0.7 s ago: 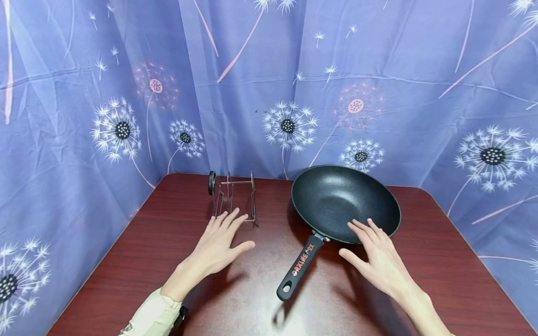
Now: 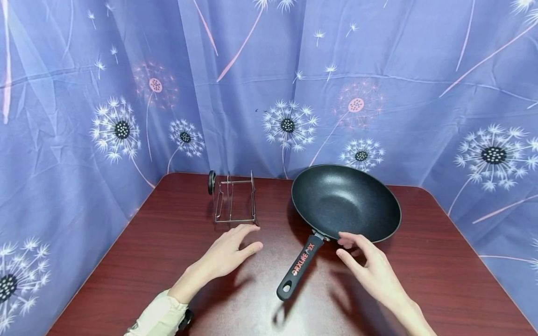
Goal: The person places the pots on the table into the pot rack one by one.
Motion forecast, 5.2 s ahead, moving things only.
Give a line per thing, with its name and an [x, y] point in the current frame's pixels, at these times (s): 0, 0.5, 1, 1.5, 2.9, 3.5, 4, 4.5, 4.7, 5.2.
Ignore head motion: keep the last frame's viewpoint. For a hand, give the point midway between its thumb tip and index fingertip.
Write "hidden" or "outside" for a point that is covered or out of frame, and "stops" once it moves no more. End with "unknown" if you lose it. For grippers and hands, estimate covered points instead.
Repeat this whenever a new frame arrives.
left hand: [263, 236] [275, 239] [287, 240] [297, 246] [305, 259] [307, 260] [310, 263] [317, 269] stops
right hand: [341, 243] [332, 250] [328, 255] [326, 256] [324, 252] [325, 250] [324, 249] [324, 249] [322, 249] [314, 245]

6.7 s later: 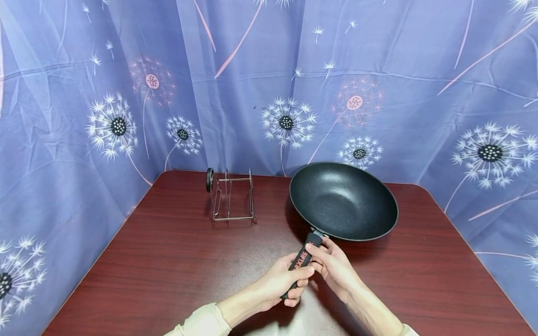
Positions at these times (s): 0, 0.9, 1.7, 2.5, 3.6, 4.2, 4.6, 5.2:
black wok with red-lettered handle: [343, 202] [342, 201] [338, 191] [337, 182] [332, 170] [326, 165] [323, 159] [320, 151]
left hand: [318, 268] [319, 270] [318, 269] [315, 267] [311, 266] [306, 264] [304, 262] [301, 256]
right hand: [311, 242] [311, 243] [308, 241] [305, 237] [299, 236] [295, 234] [293, 232] [290, 228]

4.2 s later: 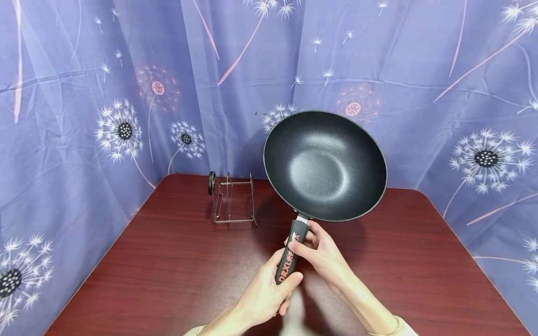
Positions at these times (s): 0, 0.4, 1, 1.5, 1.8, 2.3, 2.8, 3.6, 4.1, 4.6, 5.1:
black wok with red-lettered handle: [324, 168] [322, 162] [318, 155] [318, 144] [318, 140] [313, 134] [297, 138] [276, 134] [263, 132] [244, 131] [233, 127]
left hand: [304, 264] [303, 262] [299, 256] [298, 252] [299, 249] [295, 254] [290, 261] [275, 261] [264, 260] [254, 260] [248, 258]
right hand: [294, 235] [292, 233] [289, 229] [291, 224] [289, 222] [285, 223] [276, 226] [264, 228] [255, 230] [243, 230] [234, 229]

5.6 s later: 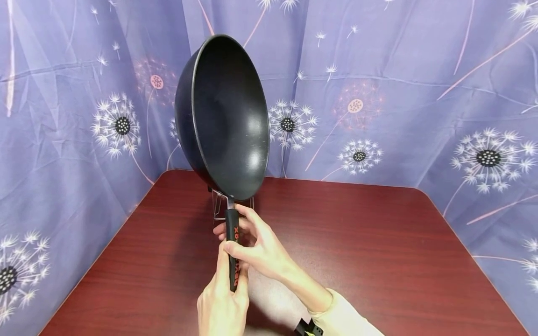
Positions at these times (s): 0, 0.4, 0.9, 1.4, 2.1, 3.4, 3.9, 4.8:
black wok with red-lettered handle: [223, 121] [213, 124] [213, 129] [218, 137] [226, 144] [243, 156] [249, 162] [255, 166]
left hand: [241, 254] [235, 254] [235, 255] [236, 256] [241, 258] [253, 259] [256, 260] [260, 257]
right hand: [228, 226] [221, 225] [221, 226] [224, 228] [229, 229] [241, 234] [245, 238] [250, 233]

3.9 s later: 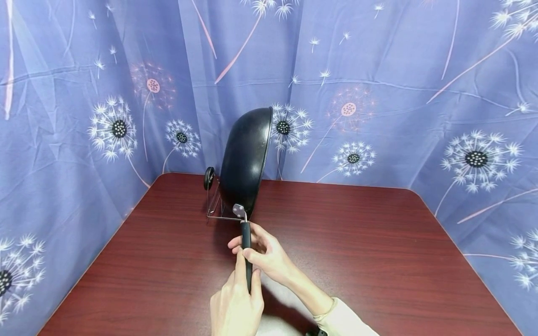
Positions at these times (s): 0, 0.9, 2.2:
left hand: [253, 260] [257, 258] [265, 264]
right hand: [242, 238] [247, 234] [249, 227]

